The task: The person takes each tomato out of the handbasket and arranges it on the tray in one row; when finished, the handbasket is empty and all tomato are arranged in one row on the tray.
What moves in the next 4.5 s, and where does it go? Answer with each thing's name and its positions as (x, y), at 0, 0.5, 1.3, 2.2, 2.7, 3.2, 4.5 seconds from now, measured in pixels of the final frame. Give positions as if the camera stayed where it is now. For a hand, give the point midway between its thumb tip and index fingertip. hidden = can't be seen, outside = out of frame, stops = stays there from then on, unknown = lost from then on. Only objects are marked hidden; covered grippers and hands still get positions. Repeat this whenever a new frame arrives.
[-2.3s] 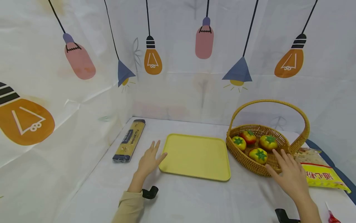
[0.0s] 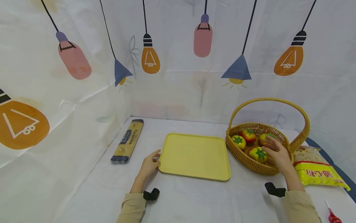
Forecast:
yellow-red tomato: (258, 155) (258, 155) (257, 155) (257, 151) (256, 143) (253, 139) (229, 137)
right hand: (267, 140) (263, 143) (258, 153) (258, 151) (258, 142) (256, 138) (232, 136)

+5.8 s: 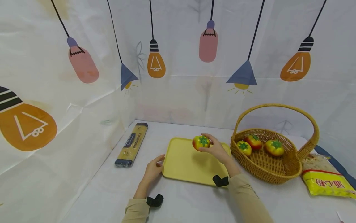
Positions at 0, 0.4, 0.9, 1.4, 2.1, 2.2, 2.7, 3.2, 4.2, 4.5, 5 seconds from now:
yellow-red tomato: (201, 143) (195, 144) (191, 145) (187, 145) (182, 145) (182, 145) (179, 146) stops
right hand: (201, 142) (195, 143) (192, 144) (187, 145) (183, 144) (182, 145) (180, 145) (180, 144) (184, 143) (184, 143) (188, 143)

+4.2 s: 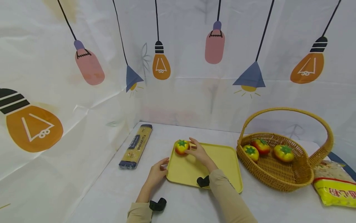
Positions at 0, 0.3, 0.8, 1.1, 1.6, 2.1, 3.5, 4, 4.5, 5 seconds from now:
right hand: (188, 145) (189, 145) (192, 146) (197, 145) (206, 144) (215, 143) (250, 142) (257, 142) stops

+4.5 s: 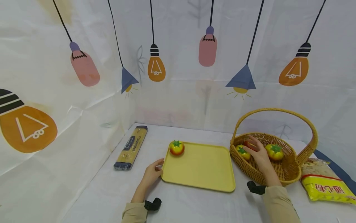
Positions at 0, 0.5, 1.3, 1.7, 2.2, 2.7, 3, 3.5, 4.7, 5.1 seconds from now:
yellow-red tomato: (243, 152) (243, 152) (243, 152) (244, 152) (245, 152) (246, 151) (247, 148) (247, 145) (237, 143) (231, 143)
right hand: (251, 142) (250, 143) (248, 148) (247, 151) (247, 152) (247, 151) (248, 148) (249, 143) (240, 142) (233, 142)

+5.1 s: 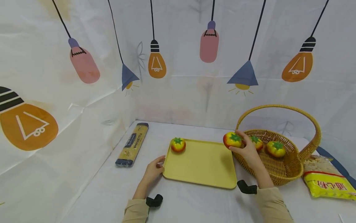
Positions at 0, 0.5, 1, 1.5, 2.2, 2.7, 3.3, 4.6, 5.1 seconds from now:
yellow-red tomato: (233, 141) (226, 141) (219, 141) (212, 140) (205, 141) (201, 143) (196, 144) (193, 146) (193, 146)
right hand: (235, 139) (228, 140) (221, 140) (213, 139) (206, 141) (201, 143) (195, 143) (192, 144) (192, 145)

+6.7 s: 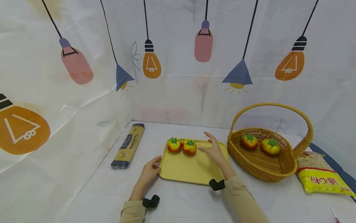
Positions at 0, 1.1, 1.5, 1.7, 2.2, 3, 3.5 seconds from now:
right hand: (203, 140) (229, 139) (239, 137) (244, 135) (250, 134) (253, 127) (255, 127)

